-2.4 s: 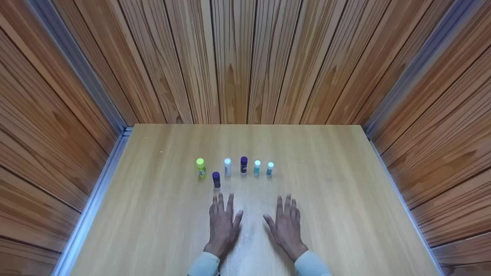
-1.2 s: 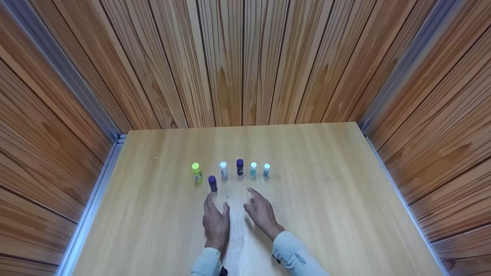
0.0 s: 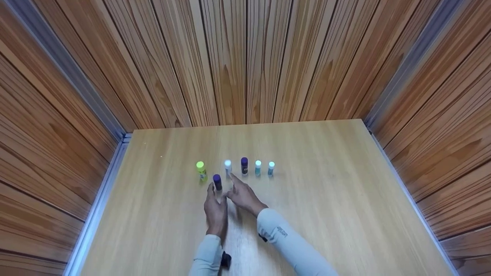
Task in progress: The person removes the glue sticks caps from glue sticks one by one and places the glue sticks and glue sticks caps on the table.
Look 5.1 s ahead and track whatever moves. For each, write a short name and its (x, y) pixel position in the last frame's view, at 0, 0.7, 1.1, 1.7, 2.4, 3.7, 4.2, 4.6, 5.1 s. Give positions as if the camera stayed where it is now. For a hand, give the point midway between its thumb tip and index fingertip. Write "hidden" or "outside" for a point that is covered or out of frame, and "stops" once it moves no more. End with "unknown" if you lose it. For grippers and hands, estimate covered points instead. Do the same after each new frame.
dark purple glue stick: (219, 186) (218, 185) (220, 187) (226, 190) (242, 187) hidden hidden hidden hidden
purple glue stick cap: (217, 178) (217, 177) (219, 181) (226, 185) (244, 181) (251, 185) stops
left hand: (222, 189) (219, 182) (222, 183) (231, 187) (247, 185) (254, 189) stops
right hand: (233, 182) (224, 180) (222, 181) (230, 184) (246, 180) (253, 184) stops

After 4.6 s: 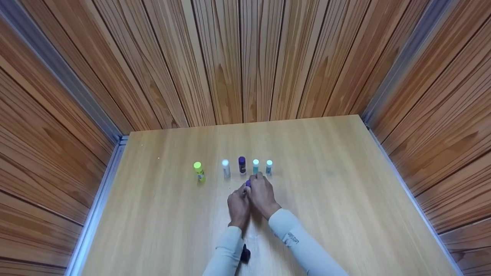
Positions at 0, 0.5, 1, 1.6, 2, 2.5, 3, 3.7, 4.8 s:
purple glue stick cap: (249, 183) (247, 182) (262, 180) (260, 189) stops
left hand: (251, 188) (251, 187) (255, 187) (255, 188) (254, 187) (253, 187) (243, 188) (244, 178) (248, 179)
right hand: (252, 183) (252, 181) (265, 179) (263, 188) (261, 189) (262, 189) (264, 179) (261, 169) (260, 162)

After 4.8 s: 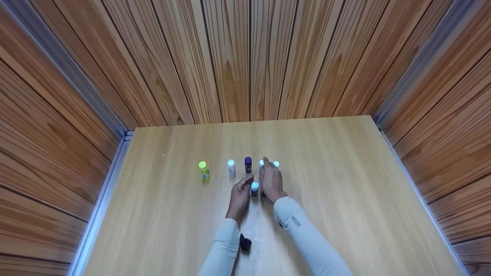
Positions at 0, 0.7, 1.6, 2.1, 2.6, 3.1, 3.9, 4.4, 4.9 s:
small teal glue stick: (261, 169) (256, 174) (248, 180) (248, 201) (257, 216) (256, 215) (256, 212) (255, 209) (255, 207)
small white glue stick cap: (262, 163) (258, 169) (251, 174) (254, 197) (264, 212) (263, 213) (274, 207) (270, 204) (269, 201)
left hand: (254, 180) (254, 176) (254, 179) (257, 197) (265, 211) (265, 211) (261, 211) (260, 209) (260, 205)
right hand: (267, 163) (260, 171) (250, 178) (256, 197) (263, 214) (264, 213) (272, 215) (270, 211) (268, 210)

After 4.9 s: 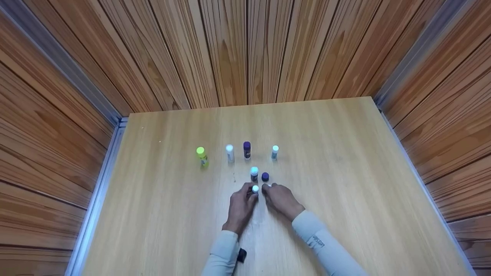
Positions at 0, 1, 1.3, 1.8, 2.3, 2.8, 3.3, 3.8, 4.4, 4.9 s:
small teal glue stick: (275, 155) (275, 155) (275, 155) (275, 155) (272, 155) (272, 156) (277, 166) (276, 173) (273, 189) (269, 198)
small white glue stick cap: (275, 149) (275, 149) (275, 149) (275, 149) (277, 152) (278, 156) (279, 160) (279, 169) (276, 186) (274, 194)
right hand: (268, 193) (271, 187) (278, 175) (283, 149) (277, 148) (277, 150) (282, 158) (282, 167) (278, 184) (275, 193)

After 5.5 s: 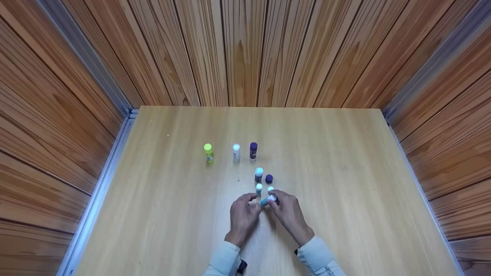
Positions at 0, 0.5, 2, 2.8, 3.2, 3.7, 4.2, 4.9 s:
left hand: (262, 199) (267, 202) (264, 202) (264, 201) (264, 202) (264, 201) (265, 201) (244, 185)

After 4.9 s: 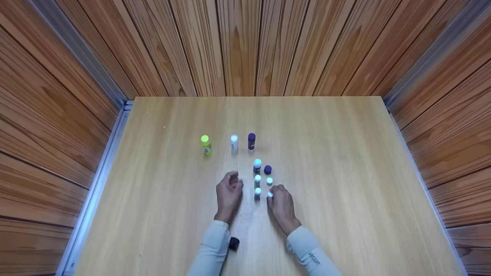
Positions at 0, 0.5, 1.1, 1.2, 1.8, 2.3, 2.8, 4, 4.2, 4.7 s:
white glue stick: (234, 144) (234, 144) (235, 143) (235, 143) (234, 143) (235, 150) (236, 161) (244, 189) (246, 195) (253, 204)
left hand: (243, 176) (238, 154) (240, 143) (241, 142) (240, 145) (241, 152) (243, 166) (249, 190) (251, 195) (255, 204)

